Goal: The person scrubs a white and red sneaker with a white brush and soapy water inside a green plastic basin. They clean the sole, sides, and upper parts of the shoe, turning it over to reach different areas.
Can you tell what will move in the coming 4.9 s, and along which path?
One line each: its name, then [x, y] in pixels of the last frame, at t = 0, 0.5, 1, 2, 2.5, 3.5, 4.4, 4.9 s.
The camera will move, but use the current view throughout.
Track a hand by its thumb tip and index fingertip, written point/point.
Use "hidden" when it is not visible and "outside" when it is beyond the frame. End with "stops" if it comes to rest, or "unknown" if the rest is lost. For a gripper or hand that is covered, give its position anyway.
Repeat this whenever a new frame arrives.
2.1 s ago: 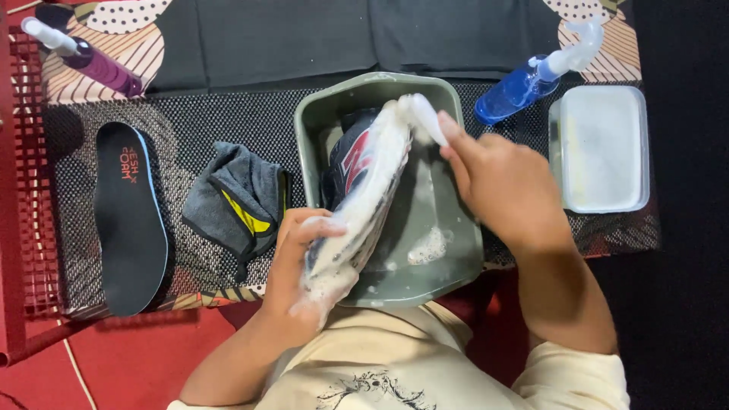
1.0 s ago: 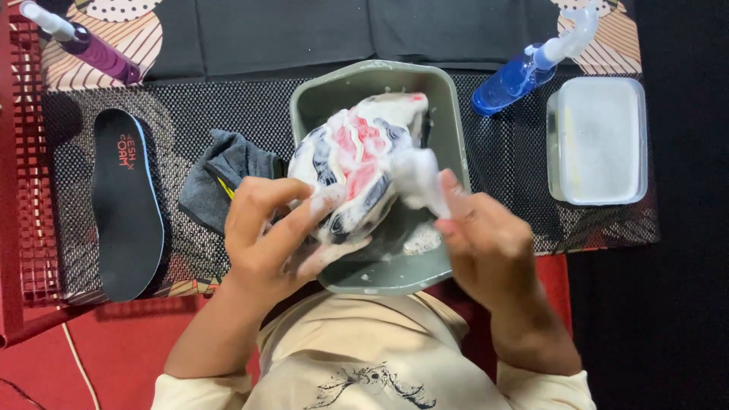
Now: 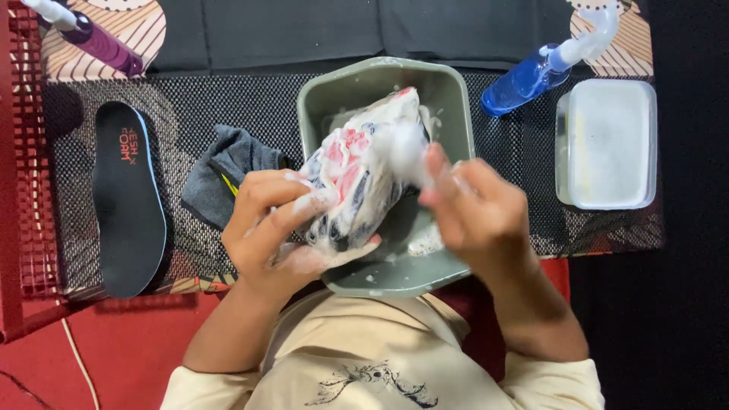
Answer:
dark sneaker with white sole and red logo: [364, 169] [365, 162] [363, 161] [359, 167] [364, 176] [371, 189] stops
white scrubbing brush: [417, 162] [373, 231] [363, 233] [404, 183] [417, 106] [418, 129] [413, 130] [407, 151]
left hand: [374, 234]/[325, 201] [346, 238]/[328, 195] [345, 211]/[323, 190] [366, 230]/[324, 196] [371, 238]/[328, 208] [397, 269]/[355, 238] [373, 300]/[398, 251] [372, 301]/[395, 258]
right hand: [430, 179]/[427, 145] [385, 235]/[384, 227] [377, 235]/[361, 230] [416, 207]/[405, 174] [436, 135]/[432, 90] [442, 158]/[435, 116] [442, 161]/[428, 117] [442, 181]/[421, 137]

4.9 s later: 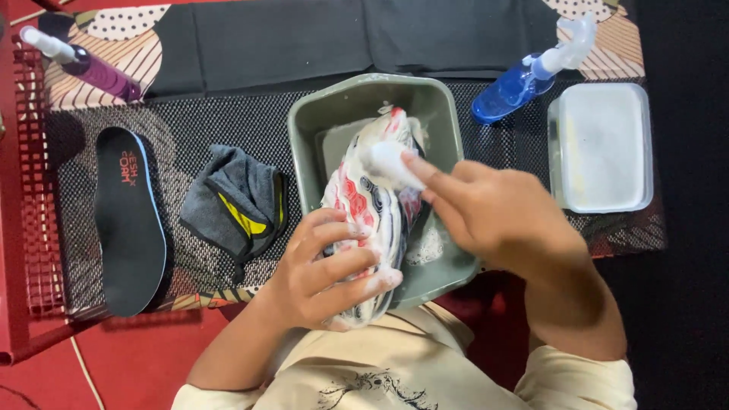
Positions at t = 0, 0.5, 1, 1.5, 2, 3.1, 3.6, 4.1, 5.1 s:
dark sneaker with white sole and red logo: [369, 207] [369, 206] [376, 204] [362, 183] [352, 195] [349, 173] [365, 185] [356, 207] [348, 211]
white scrubbing brush: [399, 166] [411, 124] [423, 127] [472, 133] [476, 173] [430, 166] [465, 168] [425, 163] [438, 143]
left hand: [367, 314]/[390, 272] [364, 313]/[387, 272] [368, 306]/[378, 270] [335, 244]/[314, 212] [346, 252]/[277, 182] [348, 241]/[275, 185] [364, 272]/[310, 213] [352, 275]/[296, 246] [341, 295]/[277, 260]
right hand: [434, 194]/[412, 153] [435, 148]/[425, 114] [447, 154]/[437, 117] [487, 171]/[485, 124] [490, 211]/[486, 168] [449, 197]/[446, 157] [481, 207]/[479, 160] [449, 195]/[437, 154] [460, 182]/[448, 142]

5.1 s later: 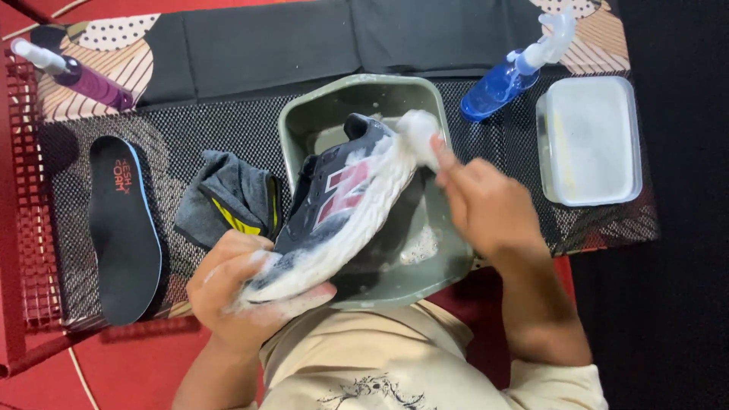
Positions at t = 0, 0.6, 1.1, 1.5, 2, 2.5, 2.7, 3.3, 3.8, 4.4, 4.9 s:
dark sneaker with white sole and red logo: [337, 210] [333, 193] [367, 181] [397, 156] [409, 133] [391, 139] [388, 143] [393, 178] [399, 175] [377, 203] [382, 193]
white scrubbing brush: [426, 141] [399, 190] [494, 116] [506, 101] [544, 160] [517, 145] [516, 190] [472, 214] [468, 213] [466, 253] [481, 213]
left hand: [332, 293]/[266, 259] [325, 281]/[258, 262] [355, 288]/[301, 259] [347, 274]/[335, 277] [344, 208]/[337, 144] [334, 136]/[372, 142] [335, 170]/[374, 125] [346, 212]/[392, 206] [371, 211]/[389, 252] [400, 273]/[414, 252] [436, 268]/[435, 261]
right hand: [450, 179]/[436, 140] [431, 221]/[412, 184] [447, 168]/[467, 125] [470, 154]/[457, 134] [503, 178]/[497, 115] [450, 224]/[536, 134] [496, 240]/[540, 227] [470, 253]/[484, 240] [469, 256]/[474, 258] [490, 287]/[497, 273] [499, 255]/[511, 254]

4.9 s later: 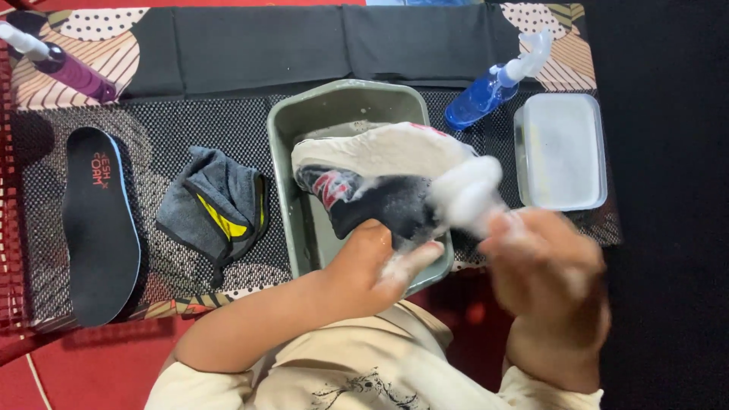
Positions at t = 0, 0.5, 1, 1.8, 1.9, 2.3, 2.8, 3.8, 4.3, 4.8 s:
dark sneaker with white sole and red logo: [382, 184] [388, 190] [380, 205] [369, 214] [371, 201] [363, 209] stops
white scrubbing brush: [476, 200] [465, 235] [479, 220] [415, 246] [409, 291] [400, 202] [399, 158] [406, 245] [405, 181] [403, 203]
left hand: [432, 255]/[430, 250] [415, 266]/[418, 259] [406, 289]/[410, 280] [360, 301]/[321, 266] [354, 292]/[336, 262] [349, 303]/[344, 283] [342, 310]/[314, 280] [341, 310]/[317, 280] [342, 303]/[304, 269] [340, 305]/[308, 269]
right hand: [491, 241]/[506, 235] [483, 266]/[485, 249] [512, 235]/[481, 204] [424, 263]/[406, 232] [416, 299]/[394, 276] [422, 210]/[400, 182] [410, 170]/[402, 136] [425, 261]/[401, 235] [425, 201]/[410, 165] [425, 217]/[406, 188]

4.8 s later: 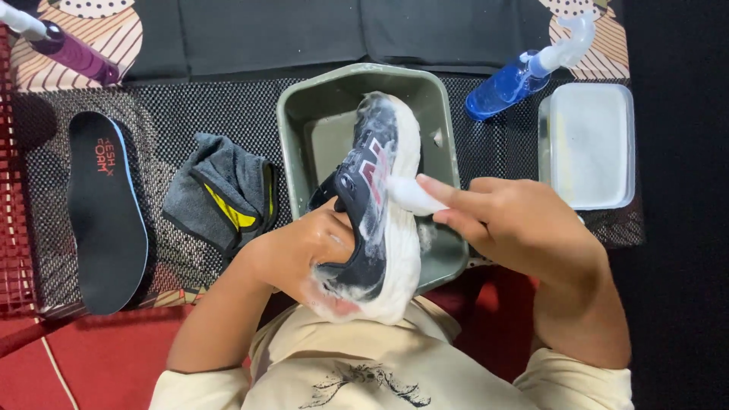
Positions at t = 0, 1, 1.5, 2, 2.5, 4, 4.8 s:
dark sneaker with white sole and red logo: [371, 205] [383, 200] [379, 133] [380, 138] [382, 143] [364, 109] [339, 105]
white scrubbing brush: [419, 198] [435, 227] [473, 215] [472, 198] [466, 202] [423, 180] [418, 203]
left hand: [351, 302]/[318, 265] [365, 302]/[335, 277] [368, 253]/[371, 245] [369, 280]/[375, 234] [416, 215]/[410, 191] [374, 174]/[389, 163] [357, 179]/[352, 158]
right hand: [443, 214]/[424, 182] [466, 244]/[435, 206] [485, 237]/[474, 197] [481, 218]/[475, 169] [473, 225]/[473, 173] [429, 226]/[424, 185] [433, 248]/[425, 203]

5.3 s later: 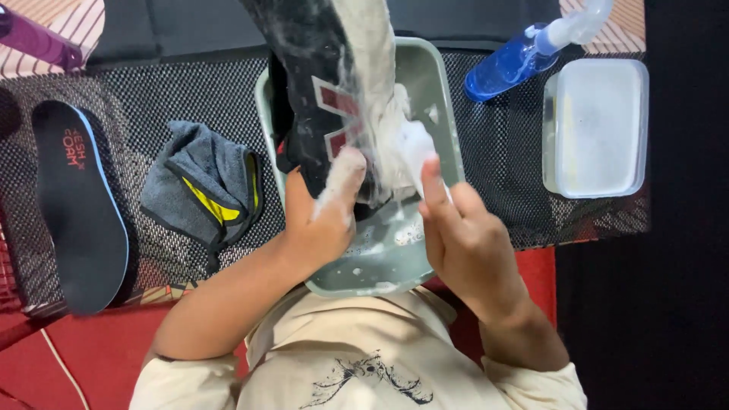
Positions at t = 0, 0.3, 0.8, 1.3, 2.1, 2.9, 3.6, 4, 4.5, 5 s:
dark sneaker with white sole and red logo: [336, 93] [324, 90] [337, 100] [347, 114] [327, 97] [342, 97] [327, 94] [308, 90] [308, 90] [328, 92]
white scrubbing brush: [421, 155] [409, 197] [412, 198] [429, 156] [405, 195] [409, 178] [402, 138] [396, 186] [388, 169] [393, 141]
left hand: [356, 159]/[366, 134] [349, 161]/[346, 134] [364, 191]/[356, 172] [374, 206]/[379, 185] [347, 167]/[357, 151] [382, 175]/[380, 187] [363, 179]/[371, 201] [329, 153]/[337, 125] [331, 152]/[342, 123] [356, 157]/[374, 147]
right hand: [427, 204]/[425, 160] [421, 234]/[403, 198] [426, 245]/[411, 200] [423, 203]/[441, 170] [419, 238]/[406, 195] [416, 226]/[411, 176] [405, 183]/[405, 125] [408, 227]/[397, 173] [398, 215]/[388, 157] [403, 193]/[399, 131]

